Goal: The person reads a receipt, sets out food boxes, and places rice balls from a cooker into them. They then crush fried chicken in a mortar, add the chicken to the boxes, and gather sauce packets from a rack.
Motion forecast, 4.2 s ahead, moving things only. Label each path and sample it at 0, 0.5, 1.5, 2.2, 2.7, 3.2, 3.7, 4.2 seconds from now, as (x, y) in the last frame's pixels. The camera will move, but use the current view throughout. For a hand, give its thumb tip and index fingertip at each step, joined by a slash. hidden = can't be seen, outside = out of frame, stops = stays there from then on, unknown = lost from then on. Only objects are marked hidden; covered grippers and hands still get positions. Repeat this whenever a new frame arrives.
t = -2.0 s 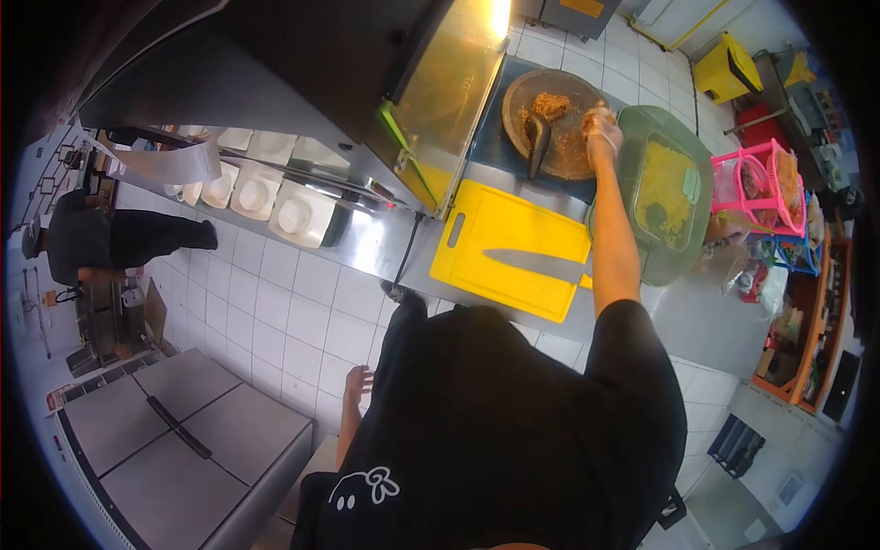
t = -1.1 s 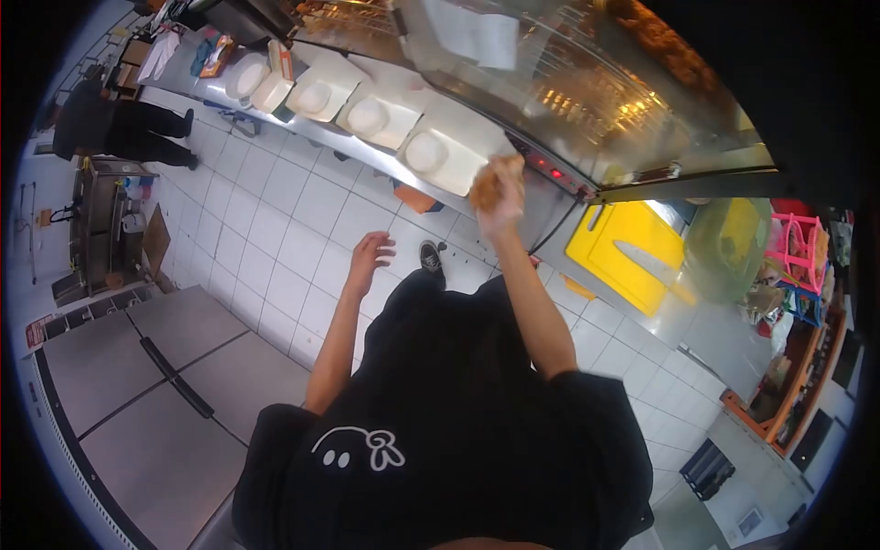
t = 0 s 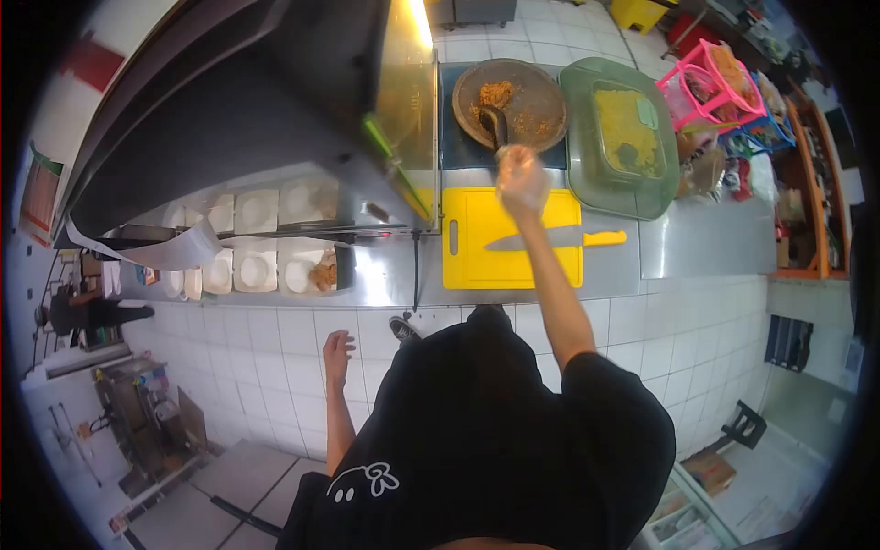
crushed fried chicken piece: (496, 94) (496, 94) (496, 94) (496, 94) (497, 104) (486, 102) (502, 77) (428, 272)
dark stone pestle: (495, 125) (500, 116) (506, 89) (510, 100) (526, 127) stops
left hand: (344, 333)/(348, 330) (389, 328)/(391, 323) (396, 349)/(397, 346) (393, 351)/(396, 348) (410, 379)/(412, 380) (411, 377)/(412, 377) (376, 366)/(377, 363) (244, 287)/(242, 281)
right hand: (494, 156)/(504, 153) (502, 122)/(506, 107) (498, 82)/(502, 72) (508, 99)/(509, 87) (506, 94)/(519, 83) (474, 99)/(483, 81) (501, 70)/(499, 61) (416, 273)/(412, 242)

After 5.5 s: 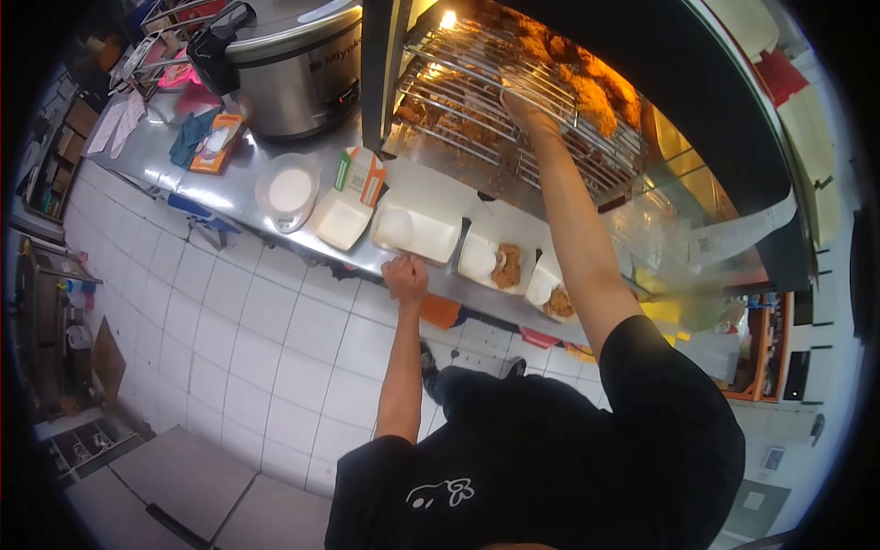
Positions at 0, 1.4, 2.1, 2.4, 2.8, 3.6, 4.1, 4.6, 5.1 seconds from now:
golden fried chicken piece: hidden (508, 120) (592, 276) (698, 341) (704, 230) (695, 241) stops
brown fried chicken piece: hidden (546, 139) (645, 326) (706, 362) (723, 247) stops
dark stone pestle: (696, 263) (696, 263) (696, 263) (696, 263) (696, 263) (685, 254) (685, 258) (675, 233) (681, 234)
left hand: (413, 253)/(416, 265) (419, 254)/(420, 267) (425, 364)/(428, 374) (456, 401)/(451, 401) (552, 369)/(542, 368) (550, 381)/(540, 381) (566, 394)/(555, 392) (552, 385)/(544, 385) (566, 411)/(553, 409)
right hand: (510, 86)/(518, 86) (500, 110)/(510, 117) (627, 281)/(604, 276) (706, 345)/(695, 336) (709, 236)/(702, 232) (682, 257)/(688, 247) (683, 252)/(677, 242) (673, 228)/(672, 218) (678, 227)/(678, 220)

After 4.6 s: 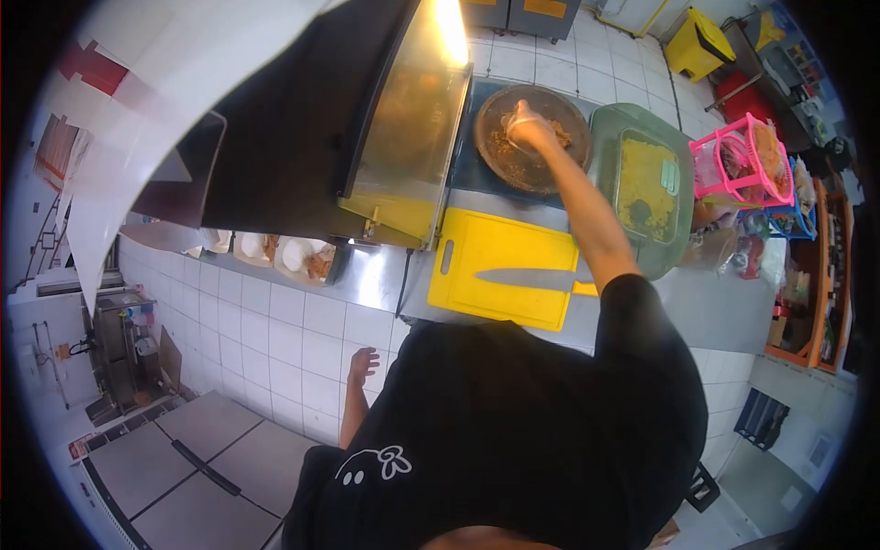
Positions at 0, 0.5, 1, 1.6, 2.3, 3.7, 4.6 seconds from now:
golden fried chicken piece: (506, 132) (506, 132) (506, 132) (506, 132) (506, 132) (549, 119) (492, 263)
dark stone pestle: (517, 129) (525, 127) (532, 151) (535, 171) (535, 171) (535, 171) hidden
left hand: (369, 346)/(374, 345) (380, 376)/(377, 372) (367, 355)/(371, 352) (371, 356)/(374, 354) (375, 363)/(377, 355) (372, 372)/(373, 366) (294, 312)/(299, 310)
right hand: (515, 122)/(520, 107) (516, 117)/(527, 106) (523, 137)/(535, 130) (543, 153)/(550, 140) (585, 115)/(564, 114) (564, 105)/(548, 95) (492, 243)/(485, 227)

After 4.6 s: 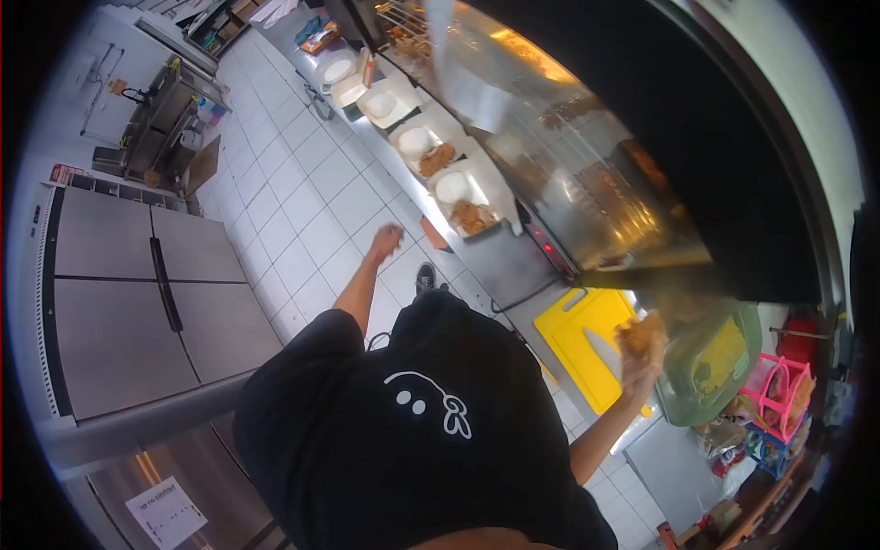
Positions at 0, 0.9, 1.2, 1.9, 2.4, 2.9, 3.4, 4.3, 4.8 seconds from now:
golden fried chicken piece: (637, 337) (392, 113) stops
left hand: (398, 227)/(402, 228) (368, 132)/(366, 110) (367, 185)/(363, 177) (455, 297)/(453, 297) (446, 306)/(444, 306) (440, 310)/(438, 310) (434, 317)/(432, 317) (428, 335)/(427, 330) (423, 321)/(423, 319)
right hand: (659, 327)/(654, 309) (372, 116)/(379, 114) (511, 267)/(513, 266) (693, 283)/(697, 293) (694, 269)/(688, 280) (705, 270)/(711, 265) (707, 246)/(709, 244) (698, 268)/(698, 267) (697, 252)/(702, 253)

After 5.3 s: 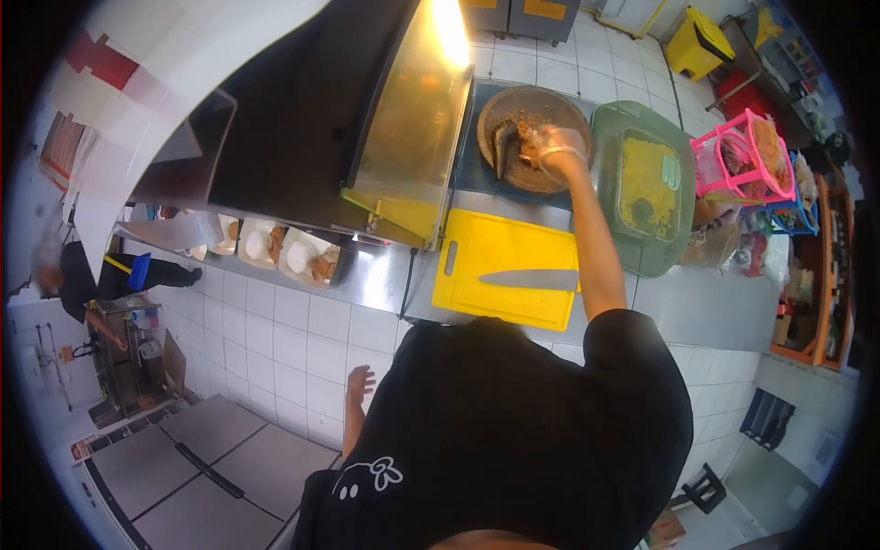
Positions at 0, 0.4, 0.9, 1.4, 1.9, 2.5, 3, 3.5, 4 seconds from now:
brown fried chicken piece: (533, 143) (535, 136) (534, 157) (556, 150) (564, 206) (209, 280) (191, 239) (198, 242) (198, 242)
left hand: (364, 366)/(367, 361) (368, 361)/(370, 358) (377, 381)/(381, 381) (362, 368)/(365, 366) (335, 378)/(341, 375) (253, 372)/(260, 370) (219, 361)/(223, 360) (198, 324)/(184, 303) (323, 388)/(318, 362)
right hand: (528, 139)/(537, 133) (517, 145)/(522, 115) (529, 160)/(534, 147) (540, 136)/(538, 128) (574, 187)/(552, 180) (201, 265)/(198, 268) (183, 245)/(186, 240) (199, 287)/(214, 269) (354, 383)/(384, 365)

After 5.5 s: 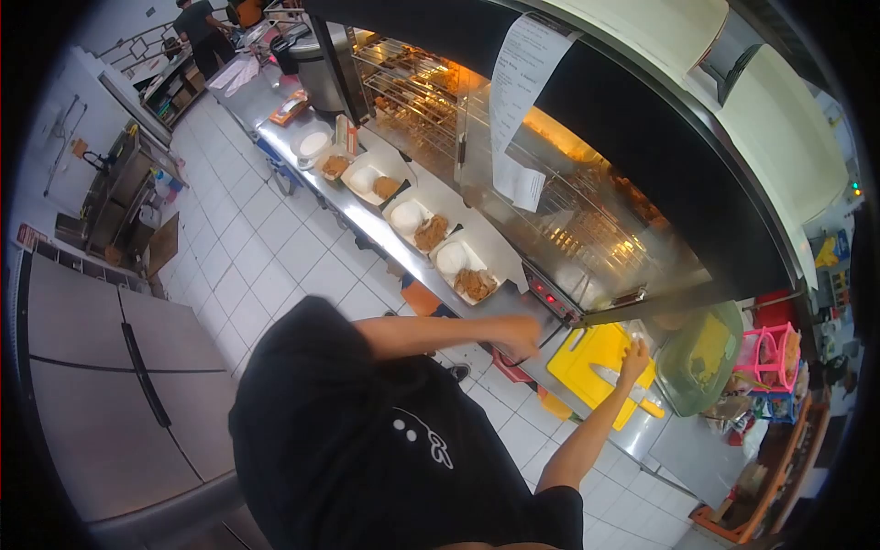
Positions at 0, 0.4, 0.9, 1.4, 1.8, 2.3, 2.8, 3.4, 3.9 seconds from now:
long white paper receipt: (518, 104) (518, 104) (518, 104) (518, 104) (503, 122) (509, 352) (459, 238) (389, 176) (381, 164)
sliding glass warmer door: (567, 213) (556, 198) (488, 152) (414, 98) (396, 96) stops
left hand: (538, 342)/(530, 334) (464, 152)/(457, 154) (417, 122)/(410, 123) (360, 87)/(357, 92) (342, 82)/(340, 88) (311, 170)/(307, 184) (382, 202)/(391, 209) (353, 236)/(383, 223) (347, 229)/(377, 216)
right hand: (633, 338)/(633, 335) (624, 325)/(618, 312) (506, 261)/(501, 249) (516, 224)/(507, 222) (497, 126)/(549, 139) (524, 346)/(536, 342) (464, 262)/(505, 237) (413, 194)/(457, 140) (419, 171)/(458, 120)

